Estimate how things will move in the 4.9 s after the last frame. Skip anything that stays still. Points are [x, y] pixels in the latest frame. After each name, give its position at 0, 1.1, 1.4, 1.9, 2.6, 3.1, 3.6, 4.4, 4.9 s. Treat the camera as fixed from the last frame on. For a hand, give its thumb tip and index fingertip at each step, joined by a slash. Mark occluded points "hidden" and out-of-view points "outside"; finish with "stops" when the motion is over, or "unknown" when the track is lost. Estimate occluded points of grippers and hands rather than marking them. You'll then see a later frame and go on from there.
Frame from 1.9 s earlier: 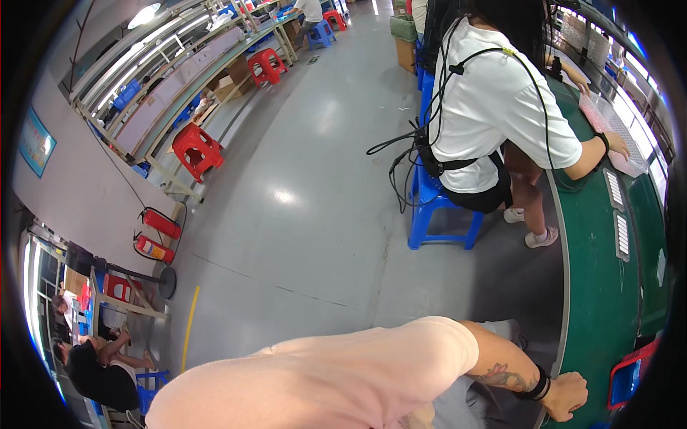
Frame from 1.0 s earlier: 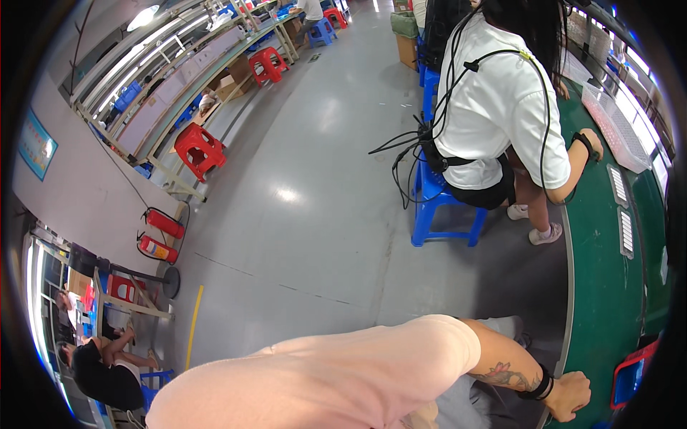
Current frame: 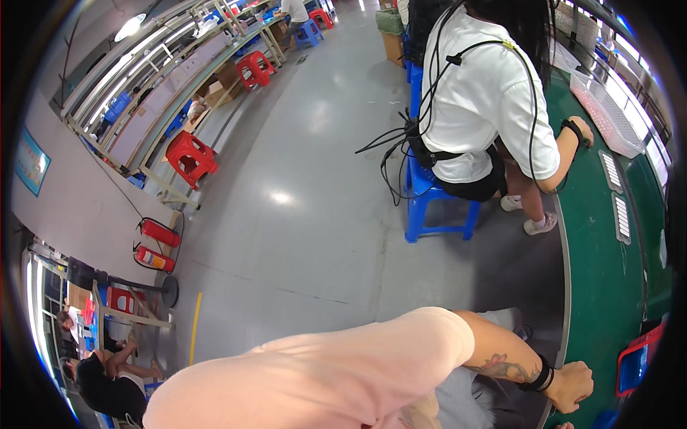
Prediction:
clear plastic slotted tray: hidden hidden hidden hidden hidden hidden outside [566, 407] [575, 407]
left hand: [569, 405]/[569, 401] [568, 406]/[567, 401] [569, 406]/[568, 401] [570, 404]/[569, 399] [568, 396]/[566, 387] [565, 398]/[563, 390] [563, 404]/[571, 393] [553, 396]/[591, 379] [581, 404]/[586, 399]

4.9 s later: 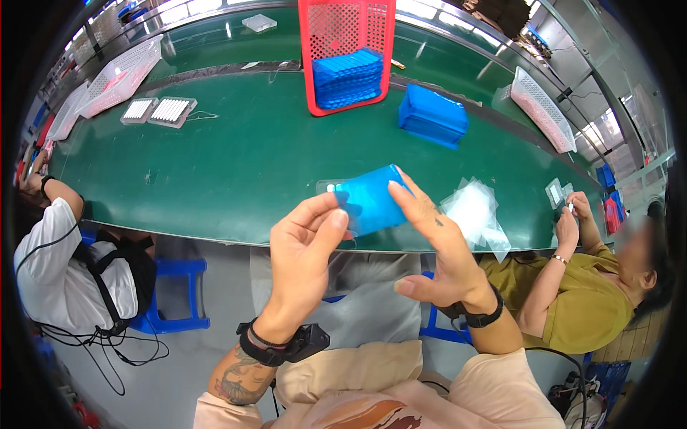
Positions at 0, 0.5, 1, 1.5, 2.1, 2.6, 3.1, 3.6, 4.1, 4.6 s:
blue film sheet: [370, 201] [368, 290] [284, 261] [373, 264] [361, 196] [365, 198] [345, 200] [360, 201] [342, 197] [344, 192]
left hand: [341, 214]/[343, 193] [375, 248]/[378, 239] [229, 280]/[230, 266] [326, 269]/[330, 261] [311, 206]/[312, 182] [319, 211]/[317, 197] [317, 216]/[315, 198] [320, 224]/[321, 183] [300, 258]/[335, 199] [297, 218]/[328, 219]
right hand: [389, 291]/[392, 184] [373, 260]/[378, 229] [481, 201]/[486, 189] [471, 243]/[461, 193] [390, 192]/[384, 186] [395, 194]/[388, 188] [351, 232]/[328, 203] [415, 222]/[415, 194] [393, 205]/[382, 199] [395, 193]/[411, 199]

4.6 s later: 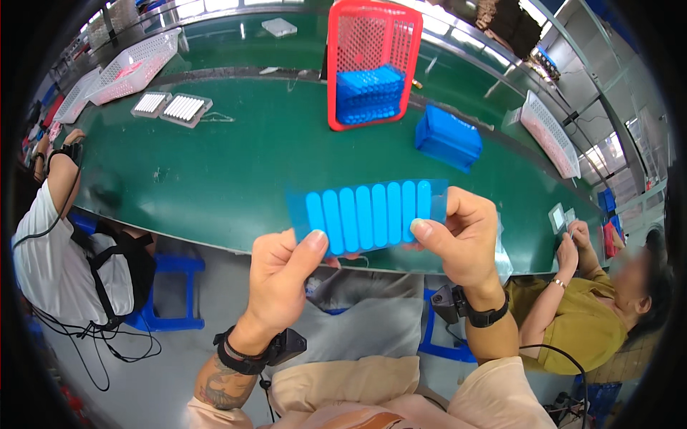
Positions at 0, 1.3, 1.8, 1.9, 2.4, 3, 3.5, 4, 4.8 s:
clear plastic slotted tray: hidden [370, 230] [449, 202] [489, 194] [532, 238] [532, 238] [532, 238] hidden hidden
blue film sheet: [368, 217] [366, 77] hidden hidden hidden hidden hidden hidden hidden
left hand: [317, 238]/[345, 240] [352, 258]/[336, 196] [335, 247]/[330, 195] [334, 243]/[329, 197] [325, 239]/[323, 202] [334, 210]/[321, 210] [316, 197]/[312, 201] [343, 198]/[332, 204] [346, 193]/[339, 200]
right hand: [416, 220]/[429, 227] [369, 208]/[362, 160] [467, 221]/[465, 184] [503, 214]/[502, 186] [508, 233]/[508, 207] [386, 224]/[391, 227] [383, 228]/[399, 236] [392, 213]/[404, 217] [383, 219]/[397, 219]

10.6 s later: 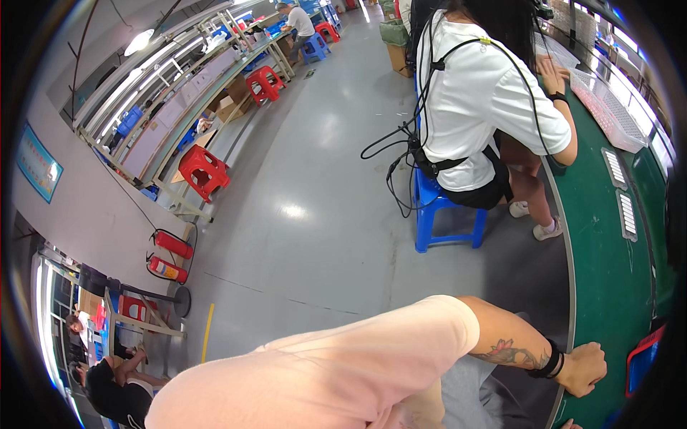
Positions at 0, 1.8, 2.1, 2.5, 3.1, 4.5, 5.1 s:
clear plastic slotted tray: hidden hidden hidden hidden [588, 419] [583, 400] [583, 400]
left hand: [584, 388]/[582, 384] [587, 371]/[583, 367] [587, 369]/[583, 366] [586, 372]/[583, 368] [550, 405]/[596, 380] unknown

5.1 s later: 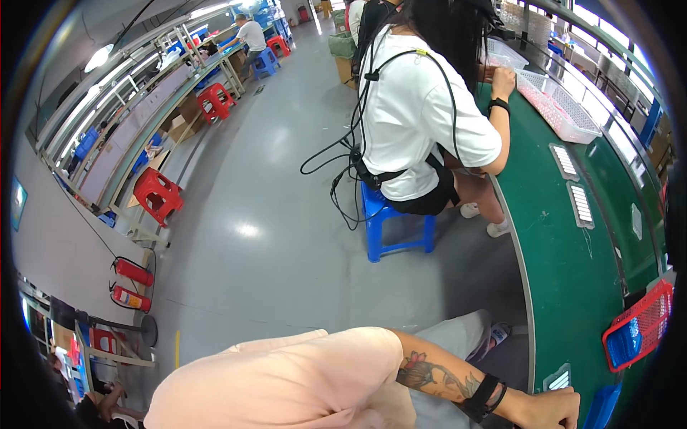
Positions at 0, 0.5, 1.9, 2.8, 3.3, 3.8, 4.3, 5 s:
clear plastic slotted tray: [558, 381] [558, 381] [558, 381] [558, 381] [556, 395] stops
blue film sheet: [578, 416] [571, 404] [558, 393] [555, 391] [554, 394] [576, 388] [547, 392] [547, 392]
left hand: outside [562, 374]/[567, 365] [548, 368]/[561, 362] [545, 373]/[554, 365] [544, 375]/[558, 364] [533, 385]/[578, 352] [534, 383]/[575, 359] [531, 383]/[573, 360]

